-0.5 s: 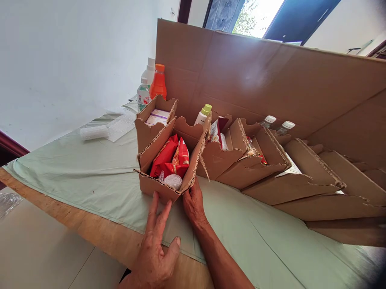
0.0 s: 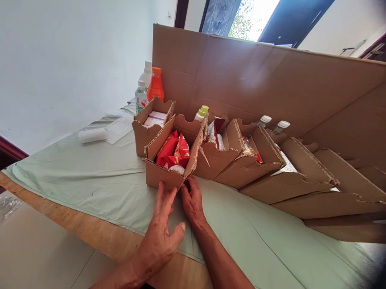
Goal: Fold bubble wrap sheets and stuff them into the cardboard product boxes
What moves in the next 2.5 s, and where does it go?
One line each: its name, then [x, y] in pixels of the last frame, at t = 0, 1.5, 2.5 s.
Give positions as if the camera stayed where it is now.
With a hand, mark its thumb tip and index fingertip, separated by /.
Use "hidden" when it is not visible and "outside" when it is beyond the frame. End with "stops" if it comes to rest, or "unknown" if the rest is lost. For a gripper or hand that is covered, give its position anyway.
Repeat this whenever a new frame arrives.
cardboard box with red snack packets: [175, 154] [183, 139] [184, 139]
left hand: [178, 221]/[176, 189] [195, 182]/[189, 158] [137, 129]/[142, 116]

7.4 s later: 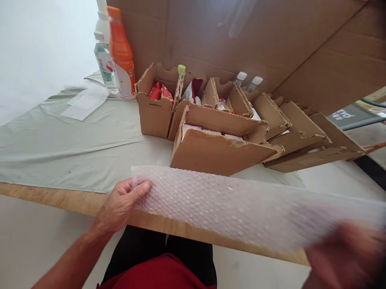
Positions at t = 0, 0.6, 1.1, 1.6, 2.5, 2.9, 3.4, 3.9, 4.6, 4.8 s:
long bubble wrap strip: [241, 209] [196, 192] [200, 196] [208, 198] [193, 192] [189, 191] [192, 195] [191, 192] [234, 172] [253, 112]
left hand: [155, 183]/[155, 189] [166, 182]/[169, 177] [166, 182]/[164, 180] [196, 194]/[193, 188] [185, 186]/[183, 167] [180, 185]/[185, 179] [176, 189]/[180, 184] [171, 188]/[168, 169] [197, 168]/[200, 168] [221, 108]/[211, 112]

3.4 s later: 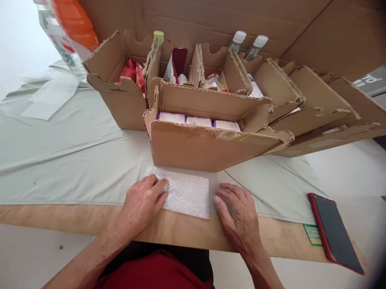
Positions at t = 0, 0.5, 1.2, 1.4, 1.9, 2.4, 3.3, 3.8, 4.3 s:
cardboard box with purple-white packs: [205, 132] [205, 132] [205, 132] [205, 132] [205, 132] [205, 132] [246, 160] [154, 151] [16, 128]
long bubble wrap strip: [180, 193] [173, 194] [214, 177] [240, 82] [200, 122] [211, 125] [230, 143] stops
left hand: [160, 189]/[165, 183] [148, 192]/[143, 170] [145, 184]/[147, 186] [179, 79]/[164, 90] [184, 105]/[175, 105] [197, 108]/[193, 121] [189, 183]/[164, 138] [90, 186]/[66, 147] [37, 170]/outside
right hand: [214, 196]/[212, 194] [206, 209]/[209, 213] [296, 207]/[308, 207] [335, 90]/[356, 96] [245, 128]/[250, 129] [242, 105]/[255, 127] [262, 181]/[267, 178] [187, 163]/[195, 139] [69, 114]/[73, 90]

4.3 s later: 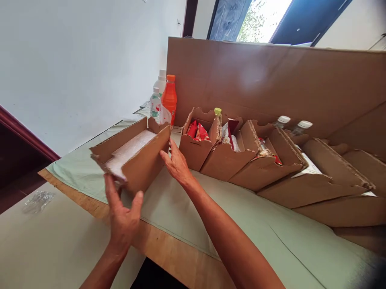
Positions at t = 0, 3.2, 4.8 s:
cardboard box with purple-white packs: [134, 157] hidden [190, 118]
right hand: [161, 154]/[165, 139] outside [380, 206]/[383, 202]

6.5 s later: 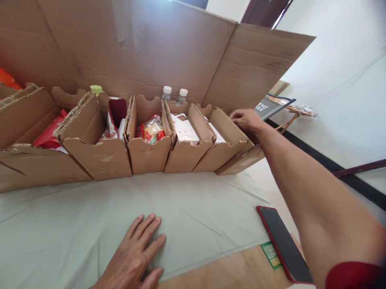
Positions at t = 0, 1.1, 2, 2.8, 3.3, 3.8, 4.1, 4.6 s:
square bubble wrap sheet: hidden [136, 233] outside [127, 257] stops
long bubble wrap strip: hidden hidden hidden hidden hidden hidden [232, 164] [118, 238]
left hand: [151, 259]/[164, 237] [95, 228]/[114, 201] [74, 231]/[95, 196] [95, 219]/[87, 195] [128, 237]/[129, 216] [127, 237]/[129, 216] [117, 243]/[122, 219] [114, 250]/[117, 204]
right hand: [225, 114]/[226, 117] [130, 229]/[140, 204] [146, 279]/[134, 250] [203, 193]/[202, 181] unknown

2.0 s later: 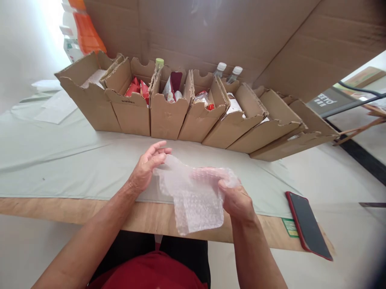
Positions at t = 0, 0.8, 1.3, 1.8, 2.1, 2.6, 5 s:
square bubble wrap sheet: [194, 197] [181, 188] stops
long bubble wrap strip: hidden hidden hidden hidden [304, 121] [183, 170] [176, 183]
left hand: [164, 154]/[165, 143] [162, 158]/[155, 144] [177, 179]/[177, 168] [176, 179]/[177, 167] [181, 173]/[183, 161] [185, 171]/[179, 151] [182, 206]/[191, 186]
right hand: [219, 180]/[202, 172] [253, 155]/[252, 148] unknown

